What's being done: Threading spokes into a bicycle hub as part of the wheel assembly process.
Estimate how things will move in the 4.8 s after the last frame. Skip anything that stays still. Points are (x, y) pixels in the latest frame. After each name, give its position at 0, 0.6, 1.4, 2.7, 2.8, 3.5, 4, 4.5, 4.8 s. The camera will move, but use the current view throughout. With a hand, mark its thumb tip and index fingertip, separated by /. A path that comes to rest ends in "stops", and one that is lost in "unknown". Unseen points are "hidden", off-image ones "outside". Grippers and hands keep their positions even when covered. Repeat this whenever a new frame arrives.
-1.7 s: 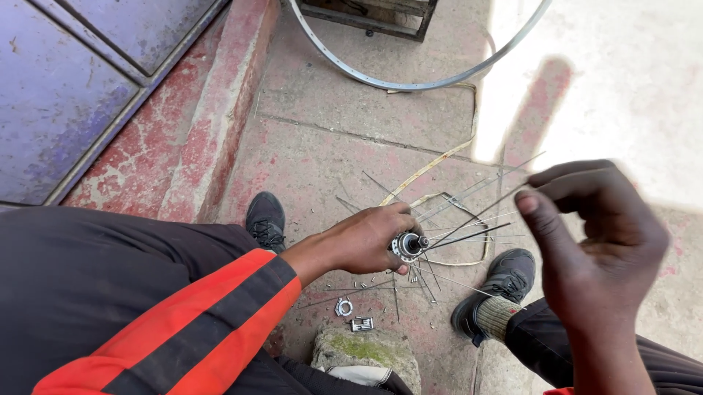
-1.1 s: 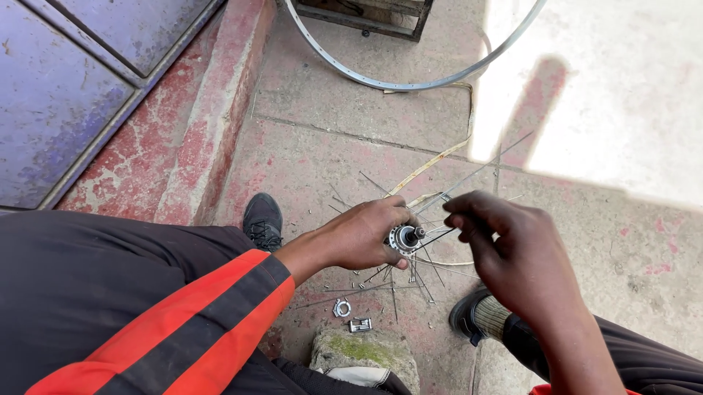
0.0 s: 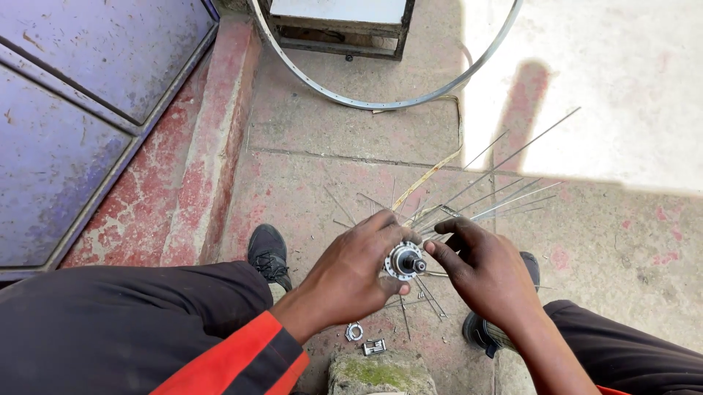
silver bicycle hub: (404, 261) (398, 275) (369, 282) (378, 248) (381, 254) (411, 273) (414, 285) (403, 282) (402, 285)
bunch of thin metal spokes: (483, 200) (451, 230) (448, 236) (412, 187) (416, 187) (470, 214) (472, 206) (457, 197) (465, 201)
left hand: (407, 291)/(418, 245) (388, 302)/(405, 257) (366, 243)/(380, 262) (391, 264)/(380, 232) (394, 270)/(381, 238) (414, 290)/(412, 258) (394, 279)/(409, 239) (387, 257)/(386, 242) (377, 256)/(373, 236)
right hand: (432, 246)/(437, 238) (403, 248)/(419, 271) (380, 280)/(387, 297) (441, 209)/(445, 205) (426, 218)/(434, 198) (416, 233)/(420, 225) (432, 217)/(439, 220) (415, 234)/(409, 217) (413, 226)/(420, 228)

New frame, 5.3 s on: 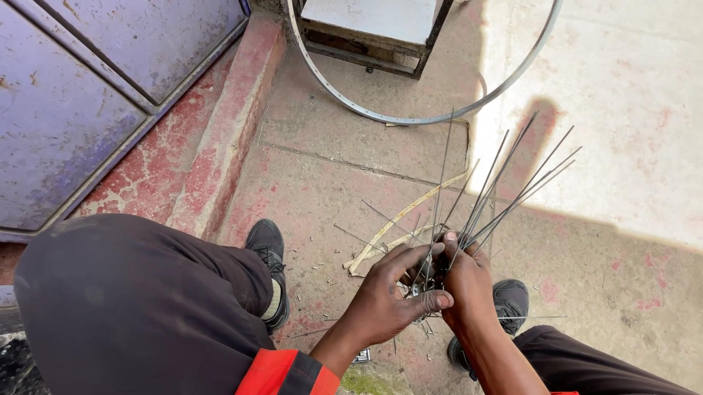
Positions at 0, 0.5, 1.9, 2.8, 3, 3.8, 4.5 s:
silver bicycle hub: (417, 292) (417, 302) (396, 278) (414, 284) (412, 283) (404, 277) (400, 277)
bunch of thin metal spokes: (483, 214) (469, 206) (463, 223) (481, 237) (482, 241) (453, 247) (442, 220)
left hand: (445, 290)/(445, 251) (428, 272)/(436, 265) (420, 280)/(415, 261) (440, 316)/(421, 270) (438, 314)/(421, 273) (431, 304)/(408, 268) (431, 297)/(403, 264)
right hand: (450, 232)/(444, 242) (467, 220)/(420, 239) (429, 220)/(411, 240) (452, 245)/(446, 224) (464, 243)/(471, 201) (461, 267)/(467, 213) (453, 242)/(451, 243)

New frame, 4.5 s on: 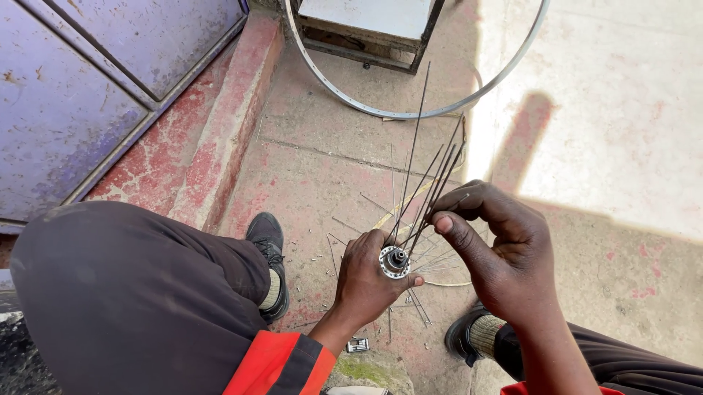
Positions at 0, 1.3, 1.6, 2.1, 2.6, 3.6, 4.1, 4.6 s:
bunch of thin metal spokes: (428, 197) (408, 193) (409, 192) (412, 189) (406, 185) (403, 184) (410, 187) (413, 181)
right hand: (438, 217)/(438, 219) (409, 237)/(413, 231) (409, 244)/(411, 231) (428, 208)/(442, 182) (427, 211)/(437, 193) (425, 210)/(439, 230) (440, 211)/(444, 228) (418, 230)/(435, 251)

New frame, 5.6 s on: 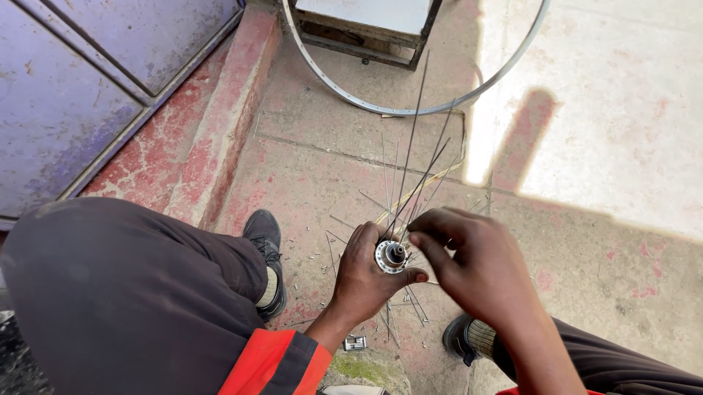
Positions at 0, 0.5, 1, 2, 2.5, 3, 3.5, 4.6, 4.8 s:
silver bicycle hub: (391, 256) (392, 258) (398, 264) (402, 267) (398, 267) (393, 264) stops
bunch of thin metal spokes: (413, 184) (420, 181) (435, 211) (429, 218) (427, 218) (428, 217) (423, 239) (420, 250) (419, 255)
left hand: (426, 275)/(393, 246) (428, 278)/(395, 247) (431, 292)/(402, 252) (429, 293)/(408, 252) (409, 280)/(406, 251) (399, 279)/(401, 256) (400, 277)/(409, 248) (407, 273)/(402, 249) (407, 272)/(402, 249)
right hand: (408, 243)/(407, 244) (428, 218)/(437, 219) (443, 211)/(437, 215) (481, 222)/(463, 221) (441, 247)/(416, 247) (421, 235)/(415, 241) (453, 215)/(458, 224) (425, 239)/(401, 225) (424, 225)/(407, 215)

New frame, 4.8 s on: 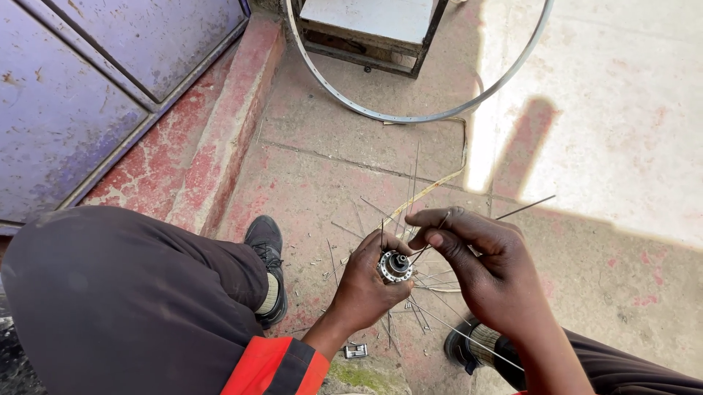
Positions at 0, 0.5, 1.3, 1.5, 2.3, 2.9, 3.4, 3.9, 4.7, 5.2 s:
silver bicycle hub: (395, 266) (395, 269) (385, 256) (385, 255) (390, 265) (388, 262) (395, 271) (399, 273) (392, 265) (393, 264)
bunch of thin metal spokes: (423, 261) (422, 271) (415, 252) (417, 253) (416, 237) (419, 263) (426, 268) (425, 282) (418, 272) (415, 280)
left hand: (411, 278)/(407, 255) (407, 283)/(408, 262) (399, 268)/(395, 246) (398, 267)/(394, 247) (405, 277)/(400, 254) (399, 274)/(396, 251) (404, 284)/(407, 259) (407, 287)/(412, 254) (397, 281)/(405, 245) (397, 280)/(401, 244)
right hand: (430, 232)/(413, 222) (426, 255)/(416, 255) (432, 229)/(446, 249) (433, 229)/(450, 243) (422, 273)/(398, 262) (449, 242)/(437, 230) (454, 233)/(434, 227) (422, 238)/(409, 236) (430, 231)/(421, 221) (417, 255)/(410, 256)

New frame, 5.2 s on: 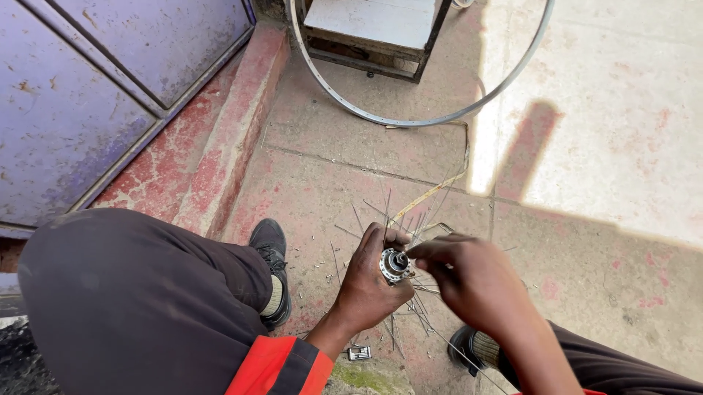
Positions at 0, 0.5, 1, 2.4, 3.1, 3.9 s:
silver bicycle hub: (395, 264) (395, 263) (400, 265) (454, 244) (465, 225) (388, 282)
bunch of thin metal spokes: (417, 280) (421, 227) (413, 227) (461, 211) (487, 191) (407, 252)
left hand: (400, 280)/(404, 245) (403, 278)/(408, 241) (403, 278)/(413, 242) (339, 307)/(340, 299) (370, 268)/(362, 240) (385, 242)/(397, 252)
right hand: (419, 255)/(412, 257) (414, 265)/(416, 250) (392, 277)/(407, 260) (431, 255)/(462, 244) (447, 239)/(475, 215) (435, 254)/(428, 233)

